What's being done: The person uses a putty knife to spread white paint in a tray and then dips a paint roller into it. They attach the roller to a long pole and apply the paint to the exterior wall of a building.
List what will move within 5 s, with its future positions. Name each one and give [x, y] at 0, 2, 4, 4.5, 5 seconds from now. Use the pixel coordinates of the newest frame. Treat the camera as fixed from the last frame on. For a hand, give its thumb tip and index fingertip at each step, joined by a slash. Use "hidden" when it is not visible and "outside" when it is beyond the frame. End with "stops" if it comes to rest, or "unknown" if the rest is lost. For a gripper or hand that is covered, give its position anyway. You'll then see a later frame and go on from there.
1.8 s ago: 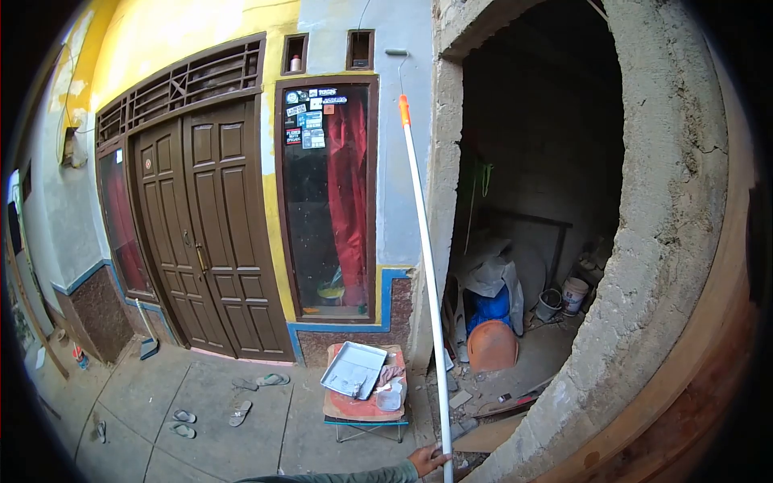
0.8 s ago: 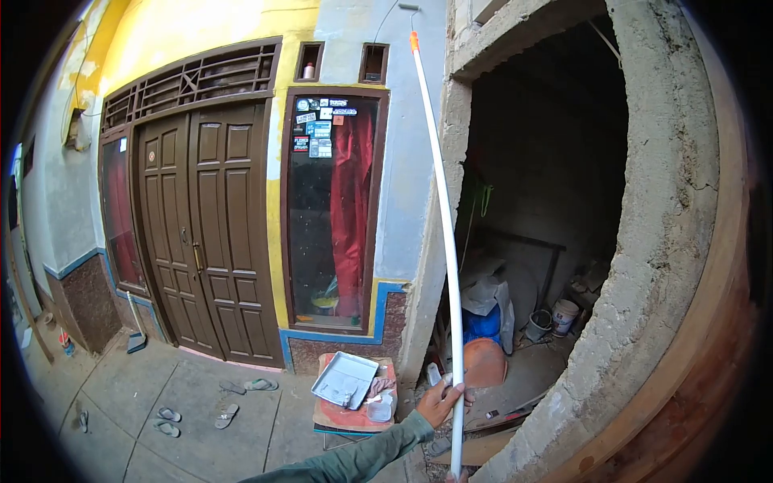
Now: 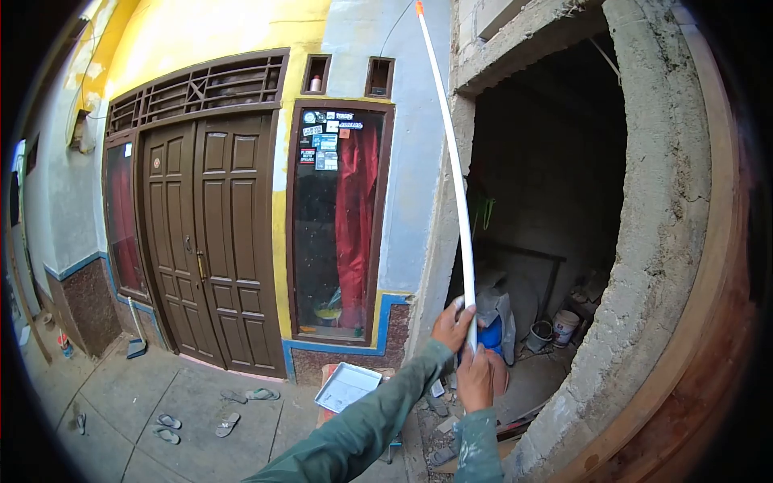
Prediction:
paint roller on long white pole: [459, 187] hidden hidden hidden [295, 469]

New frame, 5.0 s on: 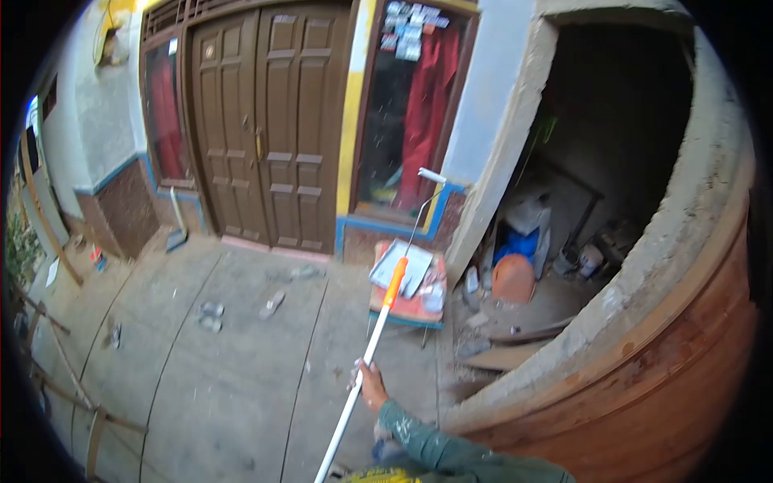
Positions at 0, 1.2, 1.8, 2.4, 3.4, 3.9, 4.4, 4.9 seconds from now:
paint roller on long white pole: [376, 336] [349, 363] [332, 364] [314, 369] [280, 376] [290, 361] [298, 342] [286, 355]
left hand: [298, 480]/[296, 481] outside outside outside outside [156, 474]/[154, 478] [174, 450]/[171, 455] [152, 461]/[147, 463]
right hand: [359, 363]/[356, 369] [357, 335]/[355, 340] [339, 339]/[339, 344] [326, 337]/[325, 345] [298, 350]/[298, 358] [311, 333]/[310, 342] [327, 311]/[326, 320] [311, 328]/[311, 336]

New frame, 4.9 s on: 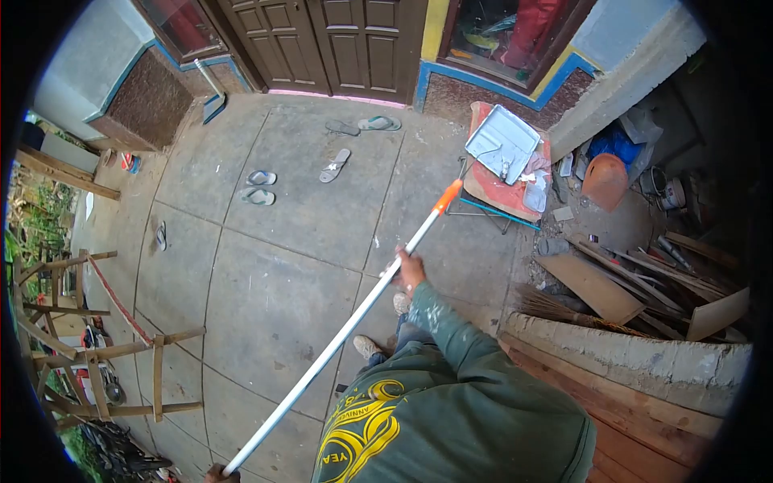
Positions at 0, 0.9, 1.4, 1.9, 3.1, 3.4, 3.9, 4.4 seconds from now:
paint roller on long white pole: [366, 303] [360, 316] [423, 273] [620, 108] [713, 102] [718, 98] [714, 96] hidden

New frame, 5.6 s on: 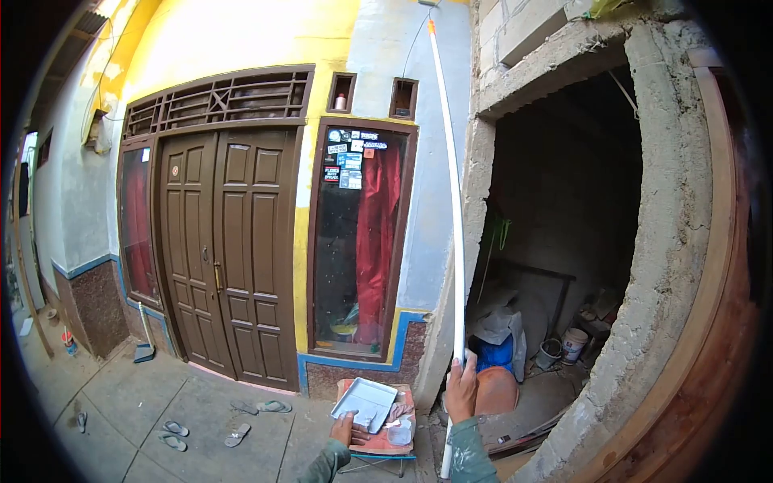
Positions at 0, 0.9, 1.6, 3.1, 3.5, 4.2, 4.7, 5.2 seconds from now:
paint roller on long white pole: [458, 223] [439, 267] [437, 294] [429, 290] [432, 270] [443, 231] [445, 240] [442, 280]
left hand: [349, 413]/[357, 414] [411, 399]/[416, 397] [444, 438]/[441, 432] [432, 437]/[430, 432] [427, 433]/[424, 424] [396, 423]/[393, 410] [394, 415]/[392, 402] [448, 336]/[448, 335]
right hand: [458, 364]/[461, 358] [435, 480]/[443, 470] outside outside [423, 481]/[430, 473] [440, 377]/[444, 374] [444, 398]/[447, 394] outside

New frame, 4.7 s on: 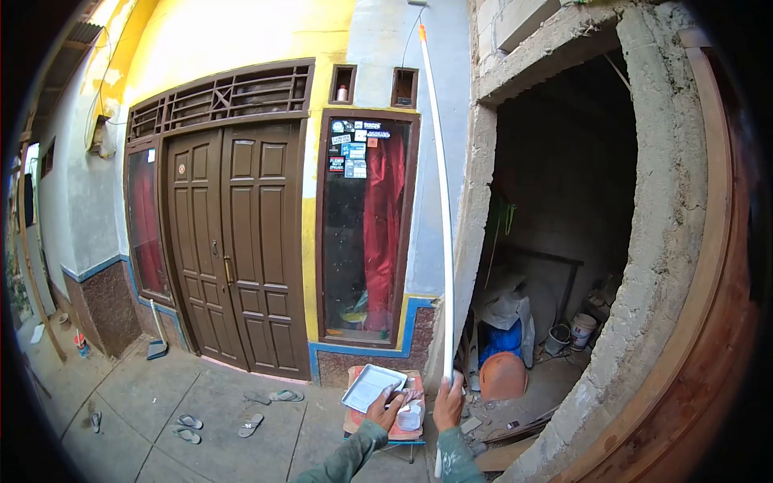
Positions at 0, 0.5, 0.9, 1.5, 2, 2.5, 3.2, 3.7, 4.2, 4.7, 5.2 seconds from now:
paint roller on long white pole: [446, 223] [445, 263] [457, 270] [463, 283] [461, 258] [467, 229] [473, 219] [466, 251] [439, 253] [410, 255] [388, 265]
left hand: [400, 396]/[398, 384] [452, 318]/[452, 317] [467, 360]/[467, 353] [472, 371]/[471, 365] [465, 367]/[463, 361] [461, 362]/[458, 348] [468, 335]/[464, 318] [472, 321]/[468, 313] unknown
right hand: [448, 379]/[451, 375] [435, 481]/[443, 474] outside outside [448, 475]/[457, 468] [467, 388]/[470, 384] [473, 365]/[480, 359] [453, 473]/[461, 469] unknown

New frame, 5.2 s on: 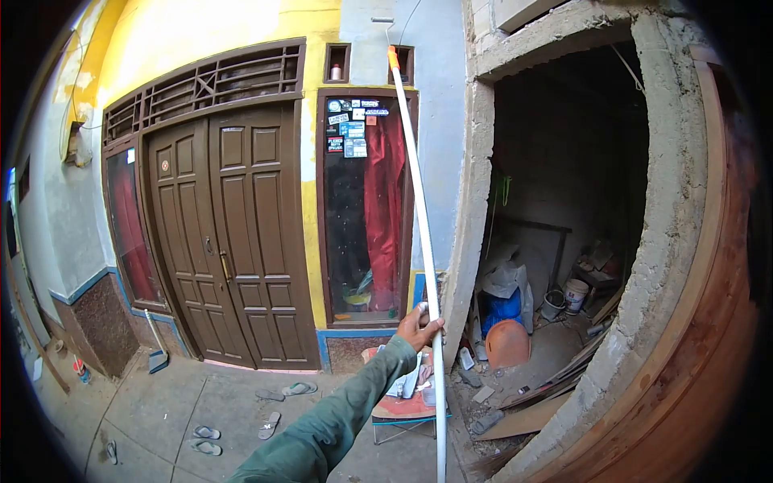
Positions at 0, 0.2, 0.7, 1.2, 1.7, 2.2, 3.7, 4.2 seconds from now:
paint roller on long white pole: [425, 242] [426, 248] [431, 251] [426, 253] [425, 255] [425, 253] [439, 228] [430, 179]
left hand: [442, 320]/[435, 310] [440, 320]/[434, 310] [443, 327]/[438, 318] [439, 333]/[434, 323] [437, 336]/[430, 326] [435, 369]/[433, 363] [450, 422]/[450, 412] [449, 352]/[450, 333]
right hand: [439, 478]/[449, 473] [438, 478]/[448, 473] [436, 478]/[447, 474] [434, 479]/[444, 474] [431, 482]/[443, 477] outside/[441, 478] [443, 463]/[450, 457] [453, 384]/[468, 360]

